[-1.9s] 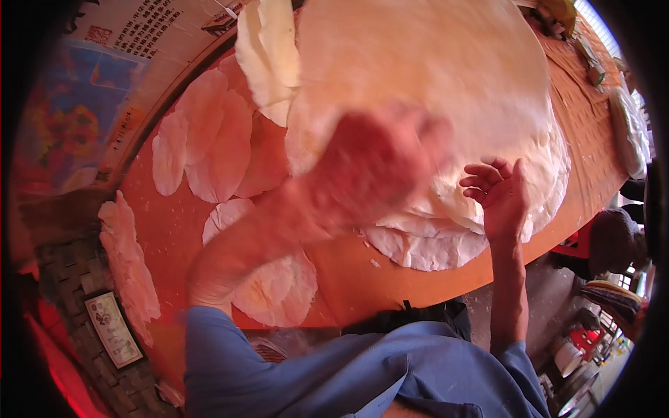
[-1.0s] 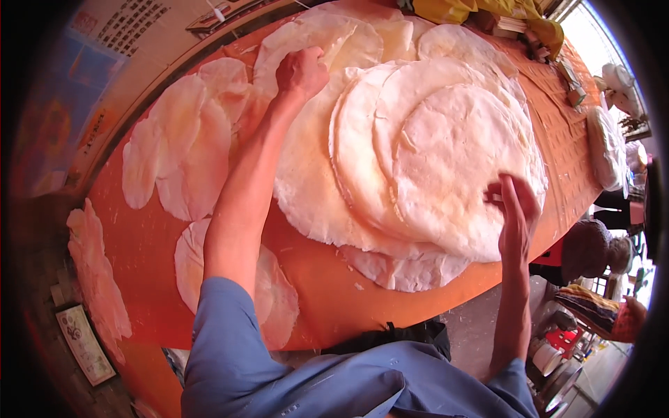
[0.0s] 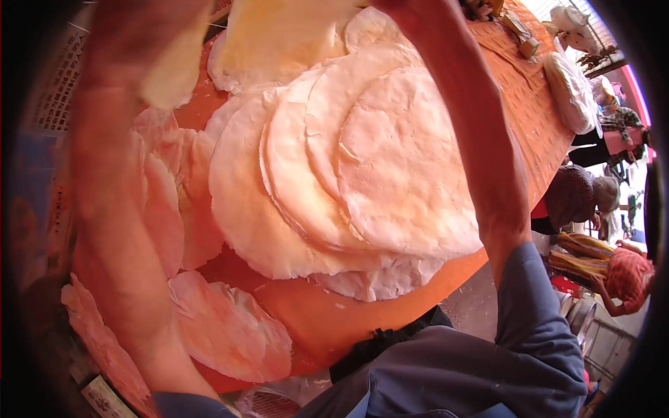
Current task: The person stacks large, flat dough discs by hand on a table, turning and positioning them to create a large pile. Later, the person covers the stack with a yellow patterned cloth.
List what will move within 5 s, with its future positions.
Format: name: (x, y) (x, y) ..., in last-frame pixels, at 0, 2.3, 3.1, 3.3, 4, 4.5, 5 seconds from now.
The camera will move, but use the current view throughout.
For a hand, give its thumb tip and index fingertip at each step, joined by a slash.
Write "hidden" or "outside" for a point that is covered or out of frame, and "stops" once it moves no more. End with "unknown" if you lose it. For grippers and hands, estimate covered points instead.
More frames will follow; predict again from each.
pale thin dough disc: (175, 63) (412, 190) hidden hidden hidden hidden hidden
pale thin dough disc: (284, 37) (496, 87) hidden hidden hidden hidden hidden
large round dough disc: hidden (258, 188) (258, 188) (258, 188) (269, 184) (226, 175) (158, 161)
left hand: outside (283, 208)/(277, 189) (315, 204)/(306, 192) (340, 182)/(316, 174) (325, 195)/(316, 182) (206, 170)/(203, 157) (108, 94)/(115, 60)
right hand: outside (548, 37)/(535, 22) (343, 175)/(356, 171) (354, 175)/(369, 169) (359, 173)/(369, 173) (352, 171)/(349, 159) (309, 216)/(305, 179)

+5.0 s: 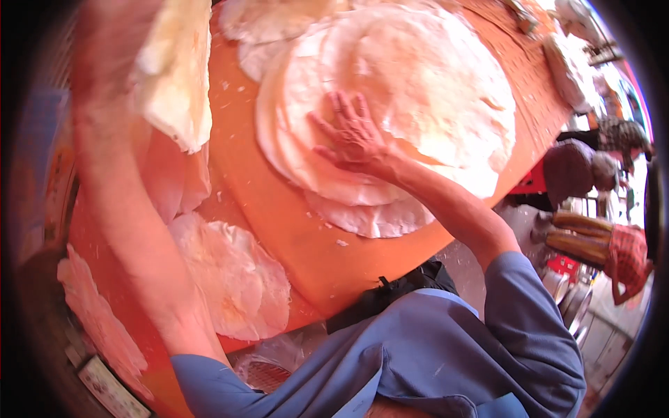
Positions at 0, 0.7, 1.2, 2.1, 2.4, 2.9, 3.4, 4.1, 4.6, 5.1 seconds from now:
large round dough disc: (178, 73) (404, 85) (404, 85) (404, 85) hidden hidden hidden hidden hidden hidden
round flat dough disc: (225, 277) (225, 277) (225, 277) (305, 215) (430, 102) (444, 100) (444, 100) hidden hidden hidden
golden-centered dough disc: (209, 143) (209, 143) (209, 143) (209, 143) (209, 143) (209, 143) (215, 155) (394, 93) (456, 97) hidden
round flat dough disc: (151, 187) (151, 187) (151, 187) (151, 187) (151, 187) (151, 187) (151, 187) (149, 165) (263, 108) (382, 129)
left hand: outside (360, 180)/(367, 156) (234, 248)/(219, 238) (326, 286)/(316, 257) (298, 230)/(293, 213) (237, 169)/(216, 160) (238, 213)/(233, 214) (167, 185)/(159, 175) (268, 191)/(279, 168) (279, 268)/(251, 251)
right hand: (318, 149)/(314, 113) (371, 105)/(388, 74) (378, 103)/(396, 74) (317, 169)/(296, 159) (505, 95)/(503, 96) (445, 133)/(456, 107) (327, 146)/(312, 161) (483, 73)/(480, 57) (402, 133)/(376, 137) (474, 85)/(457, 78)

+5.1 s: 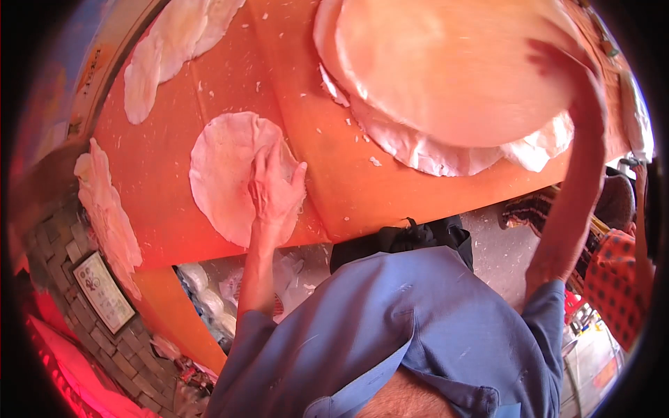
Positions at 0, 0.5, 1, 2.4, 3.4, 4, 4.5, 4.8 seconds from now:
round flat dough disc: (240, 178) (242, 176) (307, 136) (491, 41) (491, 41) hidden hidden hidden
round flat dough disc: (450, 63) (479, 50) (479, 50) hidden hidden hidden hidden hidden
golden-centered dough disc: outside outside outside outside outside (510, 82) (513, 36) (513, 36)
left hand: (304, 168)/(280, 142) (278, 161)/(270, 142) (369, 184)/(367, 167) (291, 80)/(269, 66) (294, 71)/(273, 60) (295, 67)/(273, 57) (287, 75)/(266, 64) (286, 79)/(268, 65)
right hand: (551, 50)/(536, 39) (435, 142)/(448, 102) (333, 125)/(333, 125) outside unknown

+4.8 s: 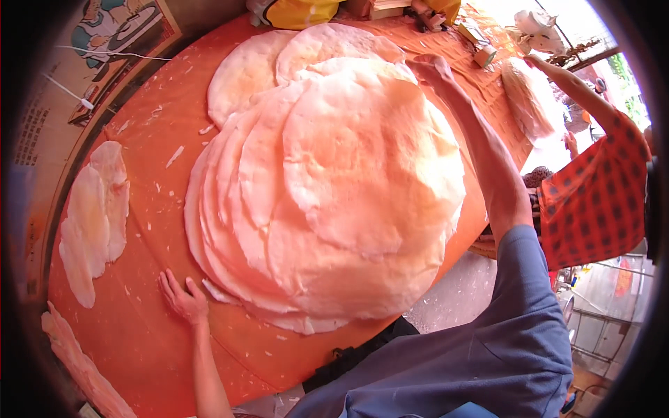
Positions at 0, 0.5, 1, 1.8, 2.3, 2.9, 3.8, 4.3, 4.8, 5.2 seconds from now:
large round dough disc: (340, 44) (338, 56) (350, 40) (321, 215) (321, 215) (321, 215) hidden hidden hidden hidden
golden-centered dough disc: (246, 73) (246, 73) (246, 73) (258, 78) (215, 89) (306, 168) (346, 216) (343, 216) (344, 207) (325, 200)
left hand: (185, 279)/(166, 269) (181, 290)/(162, 278) (185, 278)/(167, 268) (183, 289)/(164, 277) (182, 285)/(164, 274) (184, 274)/(166, 267) (259, 268)/(276, 242) (249, 273)/(275, 244) (287, 267)/(295, 254) (281, 283)/(280, 260)
right hand: (406, 63)/(411, 66) (383, 41)/(390, 41) outside (324, 49)/(335, 53) outside outside (434, 201)/(439, 191) (320, 304)/(323, 301) (322, 276)/(329, 268) (398, 236)/(407, 235)

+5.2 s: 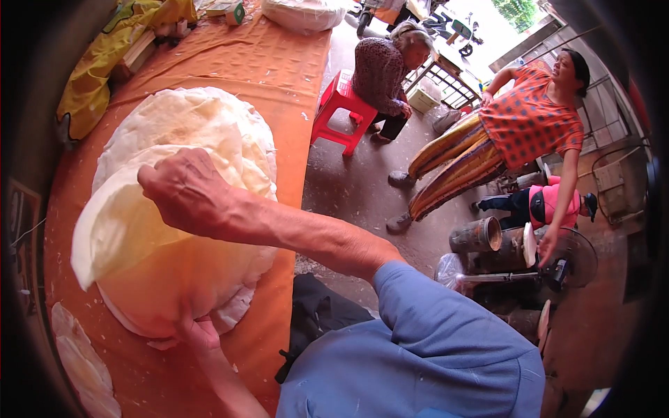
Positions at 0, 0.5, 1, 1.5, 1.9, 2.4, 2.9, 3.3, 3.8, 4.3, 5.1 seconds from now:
golden-centered dough disc: (141, 214) (148, 142) (177, 256) (174, 263) (167, 277) (160, 244) (139, 207) (126, 180) (126, 180) hidden hidden
pale thin dough disc: hidden hidden hidden hidden hidden (208, 308) (191, 273) (174, 326) (49, 284) (114, 230) (114, 230)
left hand: (179, 300)/(174, 285) (190, 311)/(178, 300) (190, 336)/(179, 321) (169, 338)/(153, 321) (177, 337)/(176, 321) (199, 336)/(189, 322) (202, 347)/(189, 337) (165, 385)/(149, 369) unknown
right hand: (166, 191)/(163, 185) (166, 87)/(178, 81) (200, 335)/(201, 327) (220, 338)/(198, 306) (206, 315)/(199, 308) (168, 202)/(165, 202) unknown

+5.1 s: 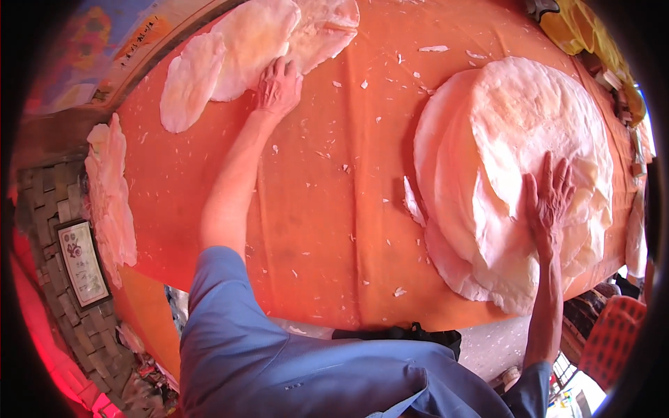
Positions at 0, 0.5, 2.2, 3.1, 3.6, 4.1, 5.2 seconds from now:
wrinkled dough disc: (324, 29) (354, 43) (441, 258) (571, 143) (587, 151) stops
round flat dough disc: (251, 44) (271, 54) (581, 243) hidden hidden hidden hidden
round flat dough disc: (191, 84) (191, 84) (191, 84) (191, 84) (191, 84) (189, 86) (551, 216)
left hand: (294, 79)/(291, 65) (255, 99)/(263, 82) (422, 293)/(429, 282) (329, 229)/(323, 212) (244, 124)/(237, 116) (205, 105)/(196, 101) (490, 268)/(498, 271)
right hand: (529, 176)/(551, 153) (530, 175)/(550, 154) (519, 267)/(528, 251) (587, 212)/(601, 222) (562, 185)/(582, 174) (558, 193)/(572, 179) (523, 324)/(536, 315)

